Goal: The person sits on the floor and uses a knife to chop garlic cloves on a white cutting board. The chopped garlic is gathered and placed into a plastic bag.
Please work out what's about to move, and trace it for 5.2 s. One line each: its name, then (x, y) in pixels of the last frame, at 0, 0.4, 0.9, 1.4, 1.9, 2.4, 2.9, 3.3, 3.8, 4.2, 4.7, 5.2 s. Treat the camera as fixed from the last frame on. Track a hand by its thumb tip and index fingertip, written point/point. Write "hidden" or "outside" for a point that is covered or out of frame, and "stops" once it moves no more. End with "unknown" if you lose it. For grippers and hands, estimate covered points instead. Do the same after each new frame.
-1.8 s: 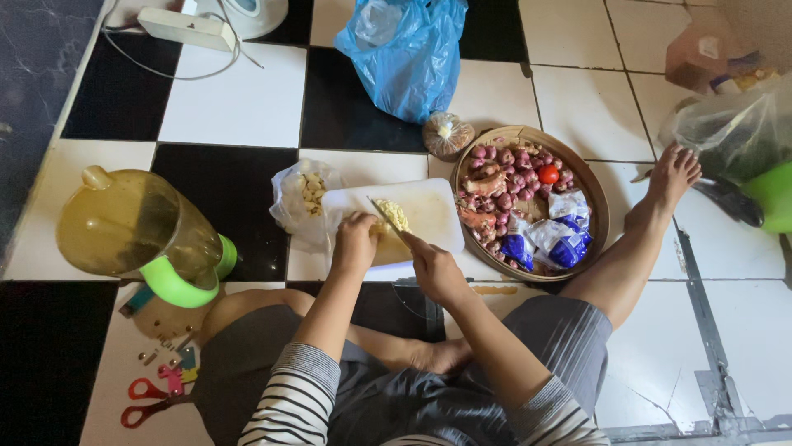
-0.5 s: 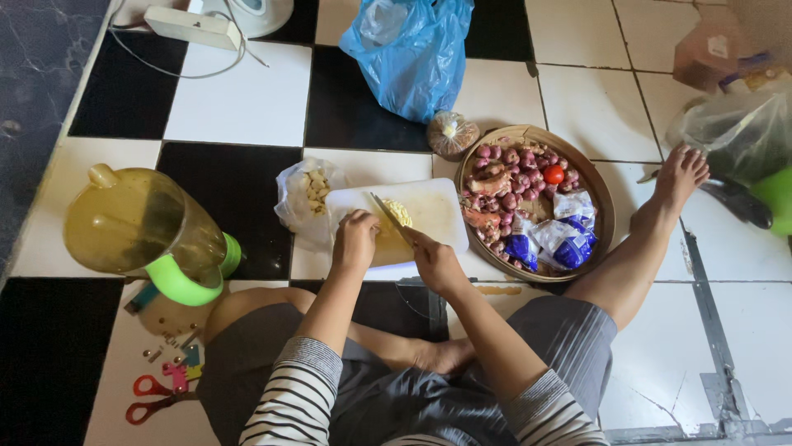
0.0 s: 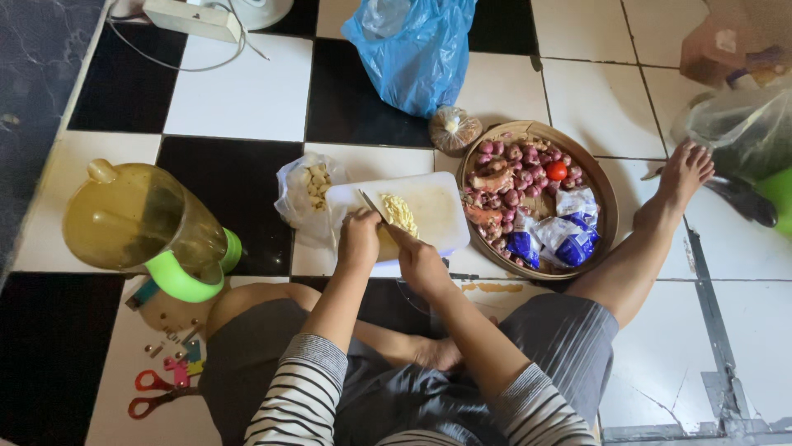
kitchen knife: (386, 222) (419, 215) (397, 231) (408, 222) (405, 222) (421, 217) (423, 227) (434, 230) (418, 222) (435, 226) (414, 221) (406, 222)
left hand: (378, 224)/(380, 228) (394, 217)/(393, 199) (337, 188)/(350, 190) (343, 192)/(380, 196) (352, 187)/(399, 196) (400, 222)/(368, 189) (399, 233)/(420, 198) (383, 236)/(418, 213) (378, 248)/(424, 220) (371, 230)/(390, 196) (379, 224)/(389, 210) (379, 228)/(382, 215)
right hand: (402, 249)/(390, 228) (437, 240)/(426, 221) (408, 253)/(398, 234) (426, 245)/(417, 225) (422, 248)/(411, 229) (443, 243)/(428, 220) (430, 243)/(437, 223) (449, 249)/(463, 227) (437, 237)/(426, 232) (460, 243)/(452, 240) (438, 238)/(432, 229) (424, 246)/(420, 236)

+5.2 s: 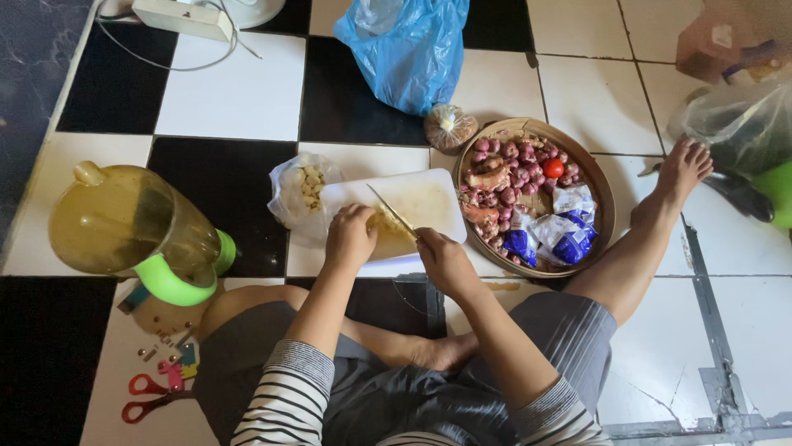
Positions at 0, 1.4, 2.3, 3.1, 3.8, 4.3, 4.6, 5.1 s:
kitchen knife: (401, 221) (387, 215) (392, 219) (408, 211) (413, 221) (431, 222) (409, 221) (414, 220)
left hand: (374, 227)/(377, 214) (391, 234)/(386, 220) (374, 221)/(381, 219) (376, 239)/(414, 209) (387, 240)/(416, 211) (370, 232)/(376, 206) (365, 201)/(376, 193) (329, 190)/(378, 198)
right hand: (420, 245)/(415, 234) (404, 236)/(390, 215) (412, 243)/(395, 222) (424, 229)/(425, 220) (431, 242)/(439, 225) (455, 244)/(462, 231) (431, 240)/(427, 234) (430, 242)/(427, 237)

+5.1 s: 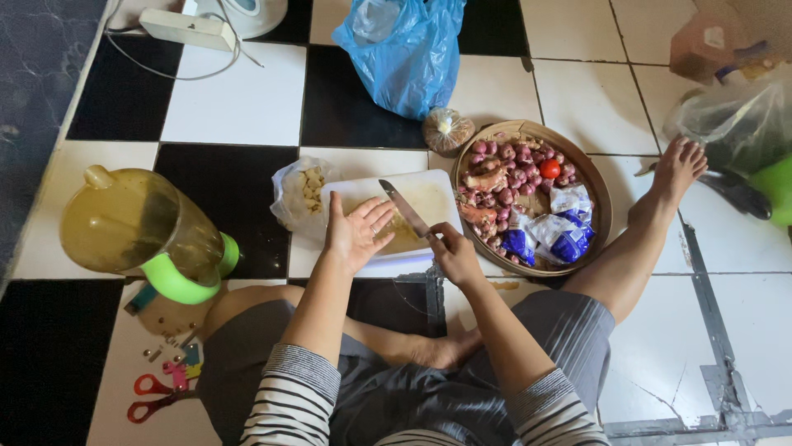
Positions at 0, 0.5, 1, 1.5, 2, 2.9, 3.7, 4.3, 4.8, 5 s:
kitchen knife: (413, 219) (395, 231) (427, 208) (405, 220) (384, 216) (414, 207) (415, 215) (394, 220) stops
left hand: (329, 190)/(378, 199) (321, 187)/(380, 198) (358, 200)/(358, 196) (373, 233)/(375, 211) (378, 227)/(380, 218) (409, 236)/(392, 209) (398, 236)/(392, 216) (380, 223)/(377, 218) (374, 224)/(377, 222) (374, 226)/(378, 224)
right hand: (429, 241)/(426, 237) (421, 249)/(412, 248) (441, 228)/(438, 220) (423, 238)/(417, 229) (402, 241)/(392, 220) (428, 230)/(417, 212) (431, 240)/(419, 224) (409, 248)/(398, 228) stops

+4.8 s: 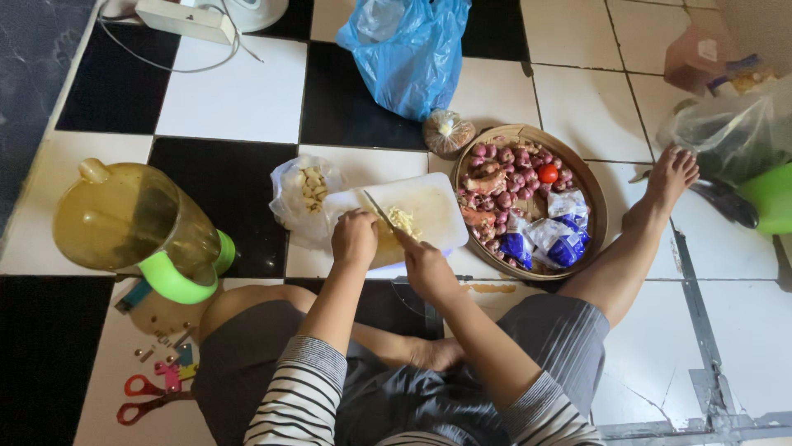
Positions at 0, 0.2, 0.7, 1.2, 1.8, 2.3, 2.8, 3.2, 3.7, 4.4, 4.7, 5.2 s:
kitchen knife: (391, 225) (388, 222) (420, 216) (420, 222) (410, 224) (420, 221) (398, 235) (442, 212) (409, 226) (439, 218) (444, 216) (449, 228)
pile of chopped garlic: (400, 222) (401, 220) (417, 217) (417, 217) (417, 217) (417, 217) (417, 217) (417, 217) (431, 209) (437, 209) (439, 209) (430, 211)
left hand: (373, 224)/(377, 222) (374, 226)/(377, 224) (385, 242)/(424, 211) (396, 238)/(428, 215) (385, 209)/(386, 204) (375, 203)/(379, 201) (349, 220)/(343, 204) (381, 206)/(382, 186) (392, 209)/(395, 203) (399, 234)/(447, 207) (397, 237)/(412, 201) (387, 235)/(405, 208)
right hand: (407, 251)/(394, 230) (404, 248)/(394, 229) (439, 234)/(438, 224) (436, 243)/(447, 223) (431, 242)/(427, 239) (434, 245)/(432, 239) (417, 255)/(413, 246) (456, 238)/(452, 228) (424, 250)/(421, 240) (462, 237)/(455, 229) (456, 241)/(455, 225) (472, 255)/(473, 241)

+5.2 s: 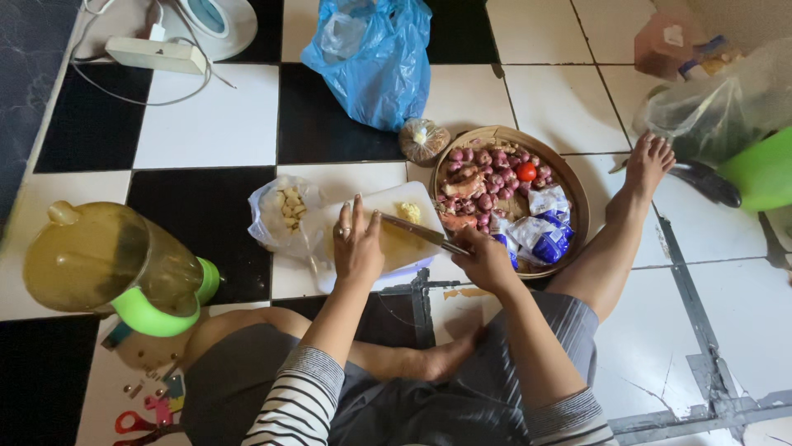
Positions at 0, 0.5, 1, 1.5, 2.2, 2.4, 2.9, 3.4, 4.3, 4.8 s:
kitchen knife: (427, 234) (400, 230) (401, 228) (387, 211) (295, 166) (305, 168) (261, 185) (269, 192) (284, 199) (276, 192)
clear plastic bag of garlic: (286, 212) (286, 212) (286, 212) (286, 212) (272, 206) (280, 212) (244, 212) (244, 214) (260, 220) (263, 217)
left hand: (366, 247)/(382, 218) (378, 220)/(380, 218) (349, 210)/(376, 213) (348, 205)/(369, 209) (281, 214)/(286, 201) (280, 219)/(278, 207) (268, 229)/(265, 226) (257, 217)/(260, 216) (285, 216)/(285, 214) (296, 226)/(289, 221)
right hand: (452, 259)/(453, 244) (421, 258)/(413, 253) (419, 251)/(415, 247) (409, 239)/(404, 234) (292, 205)/(296, 195) (300, 202)/(305, 195) (260, 225)/(265, 212) (270, 230)/(276, 217) (287, 229)/(293, 221) (284, 232)/(283, 217)

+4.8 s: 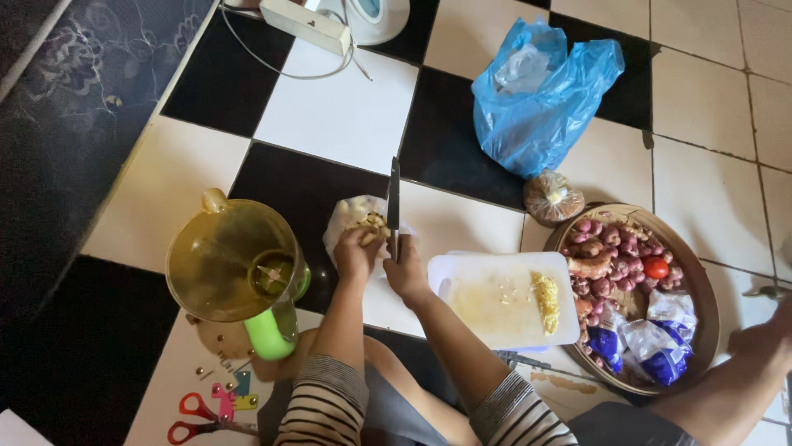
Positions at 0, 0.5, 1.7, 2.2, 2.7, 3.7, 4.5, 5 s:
kitchen knife: (394, 216) (445, 217) (506, 255) (417, 224) (388, 225) (385, 229) (492, 225) (516, 250)
clear plastic bag of garlic: (363, 228) (362, 231) (362, 231) (371, 229) (355, 230) (353, 238) (374, 257) (374, 257)
handful of peeled garlic cloves: (368, 235) (404, 229) (481, 289) (484, 301) (484, 301) (484, 301) hidden hidden
handful of peeled garlic cloves: hidden hidden hidden hidden hidden (363, 243) (464, 248) (493, 289)
left hand: (386, 243)/(381, 236) (424, 232)/(421, 222) (492, 297)/(489, 293) (389, 248)/(391, 240) (375, 250)/(370, 235) (371, 249)/(366, 246) (470, 255)/(465, 241) (497, 287)/(502, 274)
right hand: (391, 261)/(392, 243) (434, 272)/(438, 246) (505, 301)/(511, 277) (411, 265)/(418, 246) (385, 261)/(393, 250) (379, 261)/(386, 252) (473, 267)/(485, 250) (499, 295)/(514, 275)

